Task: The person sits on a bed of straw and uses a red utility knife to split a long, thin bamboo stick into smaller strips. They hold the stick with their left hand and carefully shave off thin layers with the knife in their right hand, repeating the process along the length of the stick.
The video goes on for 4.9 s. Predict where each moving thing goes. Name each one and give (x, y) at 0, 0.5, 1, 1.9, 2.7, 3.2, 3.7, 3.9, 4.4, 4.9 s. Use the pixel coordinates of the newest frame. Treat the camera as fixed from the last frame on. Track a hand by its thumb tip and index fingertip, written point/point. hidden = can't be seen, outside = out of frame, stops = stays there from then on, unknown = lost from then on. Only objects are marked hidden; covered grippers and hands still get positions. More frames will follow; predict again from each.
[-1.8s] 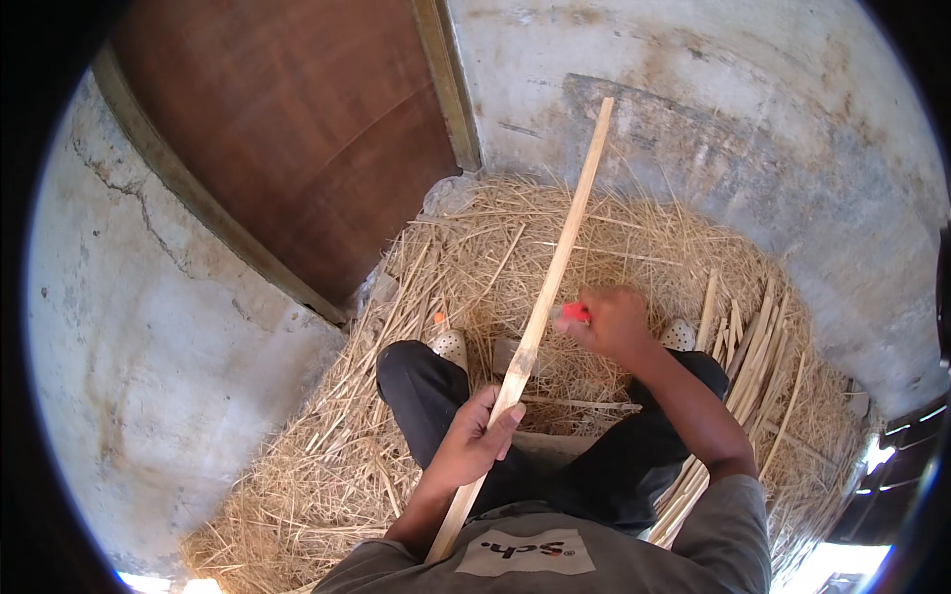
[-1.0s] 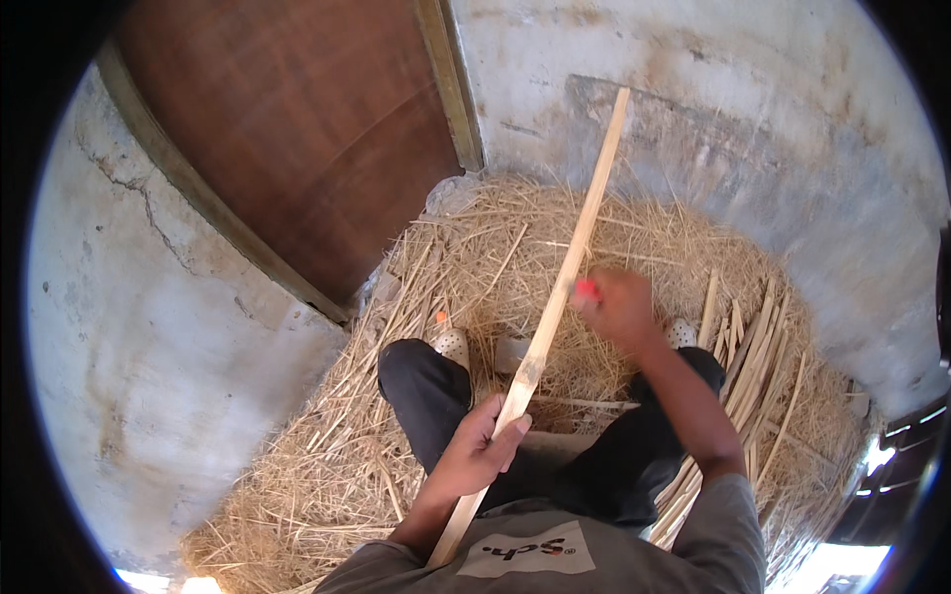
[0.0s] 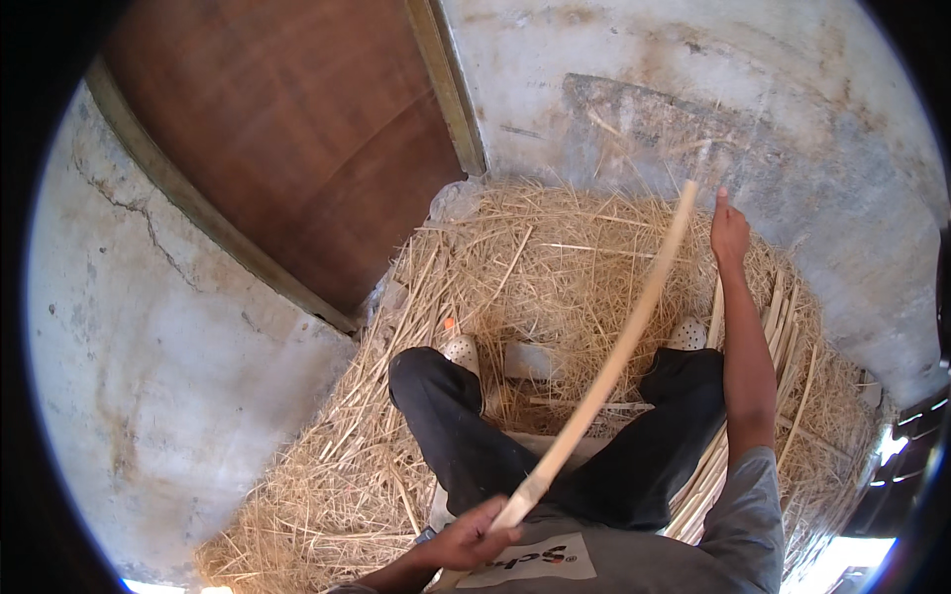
long flat bamboo strip: (566, 443) (536, 343) (547, 338) (556, 375) (564, 422) (549, 438) (571, 345) (569, 346) (559, 354) (554, 343)
red utility knife: (611, 280) (578, 331) (594, 286) (622, 261) (692, 216) (710, 228) (598, 338) (601, 327) (592, 325) (596, 307)
left hand: (518, 528)/(518, 520) (529, 412)/(532, 411) (537, 411)/(539, 409) (537, 452)/(538, 447) (529, 510)/(527, 489) (514, 523)/(513, 508) (546, 401)/(556, 409) (547, 398)/(558, 408) (546, 400)/(552, 413) (543, 409)/(544, 418)
right hand: (712, 191)/(711, 220) (559, 340)/(595, 327) (564, 312)/(606, 305) (606, 263)/(632, 268) (673, 207)/(691, 223) (708, 222)/(717, 251) (576, 357)/(614, 337) (577, 347)/(618, 333) (572, 334)/(613, 322) (570, 322)/(611, 316)

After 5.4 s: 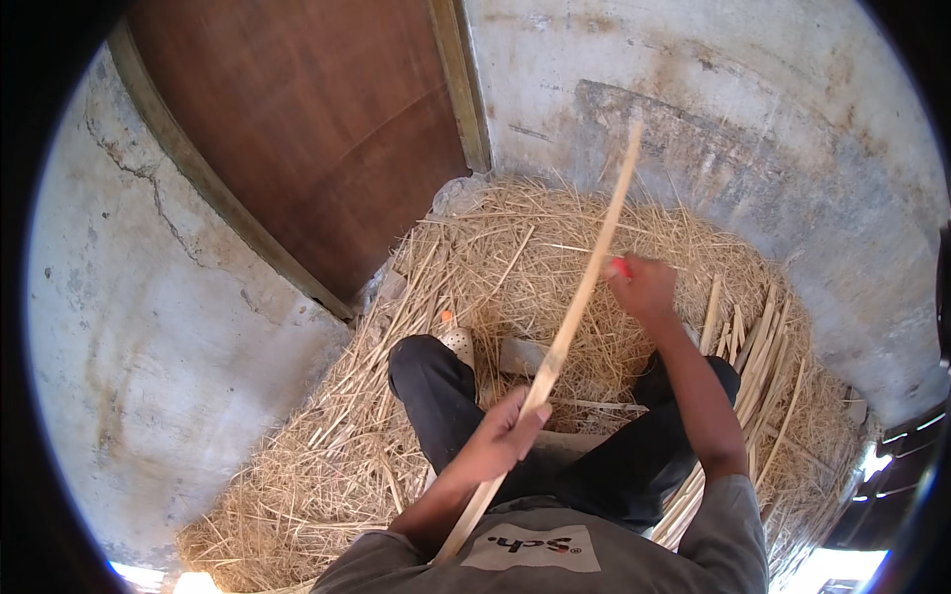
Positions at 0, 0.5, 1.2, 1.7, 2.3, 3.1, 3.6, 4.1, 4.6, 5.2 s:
long flat bamboo strip: (560, 345) (561, 370) (540, 401) (551, 337) (554, 338) (563, 334) (575, 369) (571, 432) (550, 335) (553, 344)
red utility knife: (620, 266) (636, 251) (611, 281) (591, 305) (588, 314) (607, 276) (667, 217) (714, 195) (603, 279) (593, 283)
left hand: (546, 406)/(548, 413) (544, 433)/(540, 444) (519, 475)/(514, 479) (535, 404)/(538, 406) (545, 403)/(542, 400) (547, 410)/(540, 412) (546, 453)/(536, 441) (527, 521)/(519, 507) (531, 404)/(540, 389) (536, 408)/(533, 373)
right hand: (597, 276)/(624, 280) (615, 251)/(643, 256) (664, 231)/(675, 252) (569, 316)/(601, 316) (568, 321)/(603, 315) (592, 276)/(627, 274) (648, 208)/(667, 224) (708, 188)/(709, 209) (598, 285)/(615, 292) (570, 302)/(600, 303)

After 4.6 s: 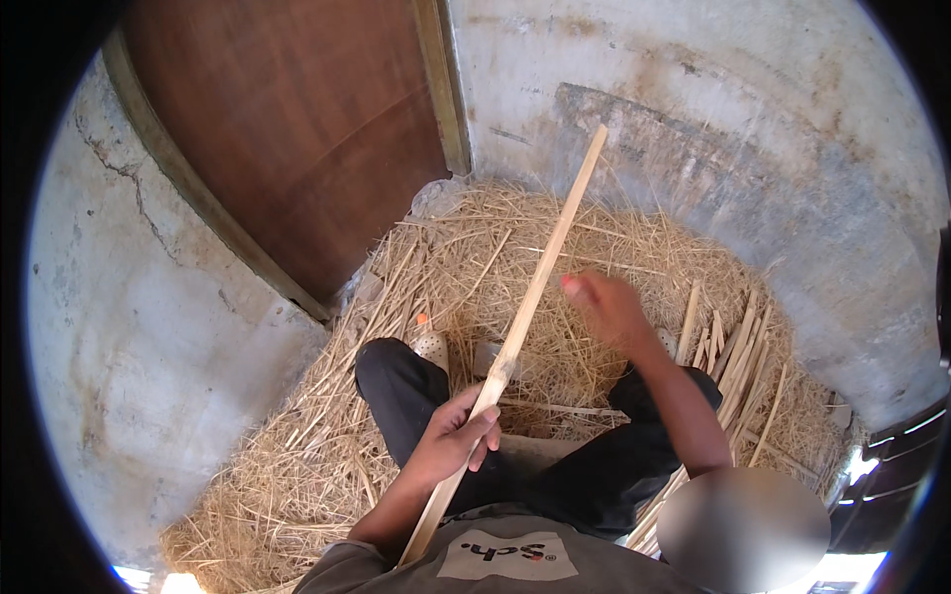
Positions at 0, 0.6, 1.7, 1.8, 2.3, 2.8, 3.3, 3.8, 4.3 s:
long flat bamboo strip: (514, 340) (516, 349) (508, 342) (511, 339) (514, 348) (527, 409) (513, 339) (513, 338) (517, 347)
red utility knife: (572, 284) (561, 288) (533, 342) (539, 328) (550, 312) (652, 224) (583, 280) (536, 329) (568, 275)
left hand: (494, 409)/(504, 394) (498, 414)/(497, 378) (484, 425)/(484, 380) (483, 425)/(484, 378) (485, 439)/(487, 391) (479, 503)/(488, 455) (486, 410)/(490, 381) (492, 403)/(494, 374) (500, 416)/(497, 380)
right hand: (566, 290)/(585, 296) (536, 307)/(568, 308) (523, 339)/(556, 330) (517, 351)/(551, 336) (534, 318)/(568, 314) (637, 215)/(650, 222) (570, 284)/(585, 287) (518, 330)/(560, 322) (543, 289)/(582, 285)

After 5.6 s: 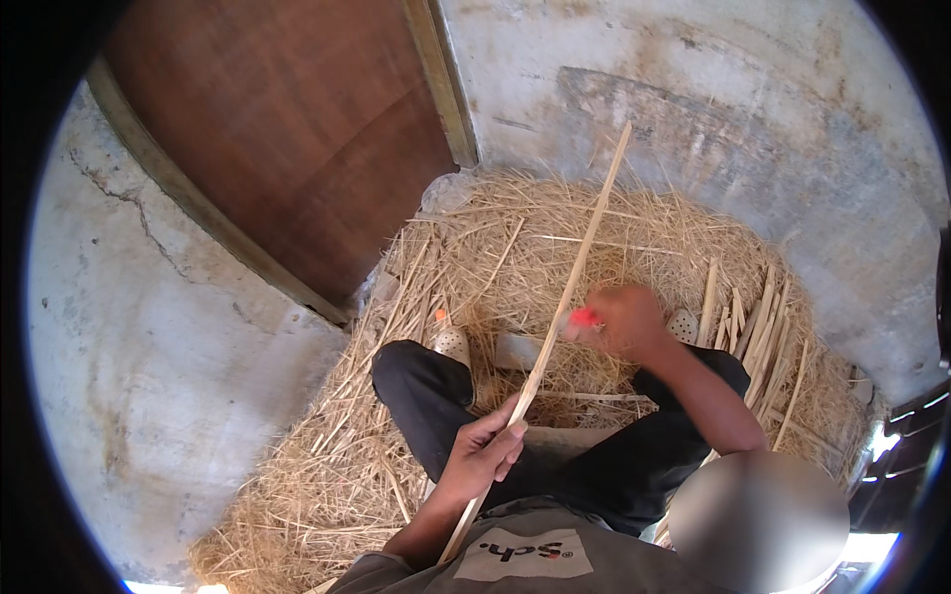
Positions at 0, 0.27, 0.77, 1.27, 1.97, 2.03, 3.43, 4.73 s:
long flat bamboo strip: (545, 352) (546, 355) (534, 359) (549, 374) (556, 432) (554, 440) (530, 336) (561, 423)
red utility knife: (584, 318) (592, 277) (563, 321) (624, 229) (698, 196) (702, 195) (564, 293) (691, 191)
left hand: (520, 426)/(523, 393) (522, 429)/(520, 390) (520, 441)/(517, 392) (519, 464)/(521, 414) (505, 524)/(515, 490) (502, 531)/(512, 500) (513, 419)/(520, 371) (506, 518)/(521, 466)
right hand: (568, 332)/(600, 318) (564, 301)/(595, 297) (551, 323)/(588, 311) (594, 244)/(630, 244) (679, 187)/(695, 204) (696, 186)/(708, 207) (546, 300)/(586, 290) (672, 181)/(688, 198)

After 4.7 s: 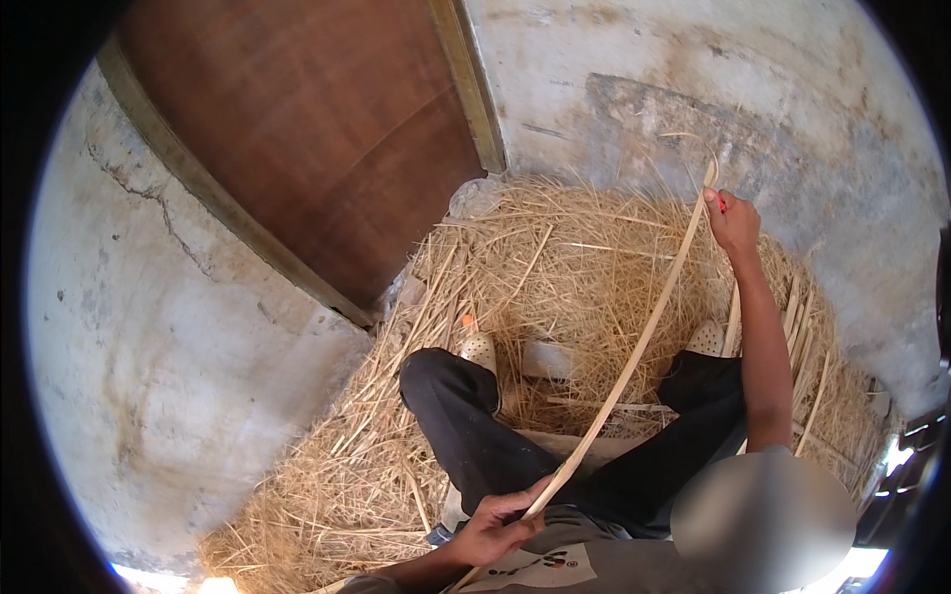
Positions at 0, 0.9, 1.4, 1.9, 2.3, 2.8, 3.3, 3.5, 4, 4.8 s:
long flat bamboo strip: (591, 434) (579, 338) (583, 336) (567, 329) (566, 336) (570, 340) (563, 364) (570, 376) (586, 441) (573, 348)
red utility knife: (721, 202) (612, 335) (599, 338) (586, 331) (594, 313) (606, 293) (605, 296) (638, 252) (623, 283) (590, 344)
left hand: (532, 527)/(551, 475) (551, 396)/(559, 369) (566, 406)/(564, 370) (550, 409)/(547, 373) (546, 415)/(547, 381) (550, 418)/(552, 393) (542, 441)/(545, 420) (540, 465)/(544, 439) (535, 518)/(544, 485) (555, 422)/(551, 383)
right hand: (703, 192)/(718, 209) (601, 340)/(630, 330) (580, 351)/(611, 331) (573, 337)/(606, 320) (576, 332)/(609, 322) (588, 309)/(626, 294) (590, 296)/(616, 290) (623, 250)/(646, 251) (737, 202)/(743, 237) (576, 350)/(607, 332)

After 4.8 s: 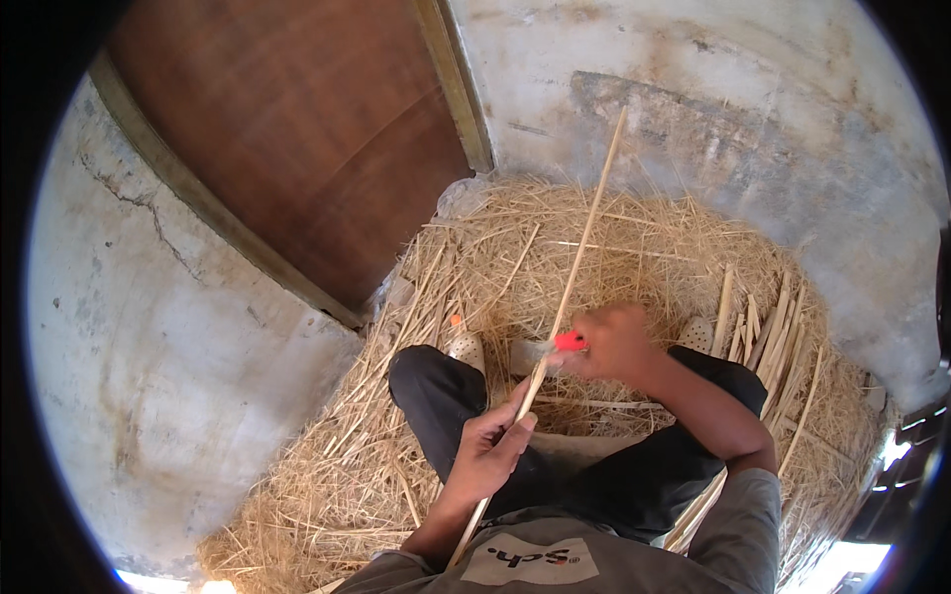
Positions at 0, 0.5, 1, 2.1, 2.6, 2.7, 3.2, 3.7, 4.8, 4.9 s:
long flat bamboo strip: (550, 346) (548, 348) (546, 350) (552, 365) (546, 393) (548, 392) (560, 416) (600, 454) (559, 343) (555, 346)
red utility knife: (569, 342) (585, 308) (566, 344) (609, 262) (606, 294) (610, 283) (672, 219) hidden (603, 279) (599, 283)
left hand: (532, 420)/(529, 381) (531, 415)/(530, 375) (532, 421)/(533, 393) (523, 450)/(529, 420) (518, 482)/(525, 447) (517, 482)/(525, 447) (510, 513)/(521, 473) (516, 535)/(533, 502) (540, 422)/(536, 381) (539, 422)/(535, 382)
right hand: (554, 347)/(587, 329) (560, 328)/(601, 308) (554, 346)/(589, 331) (582, 273)/(612, 271) (594, 288)/(622, 285) (592, 291)/(621, 283) (650, 217)/(663, 227) (734, 186)/(737, 215) (577, 295)/(614, 290) (576, 297)/(613, 292)

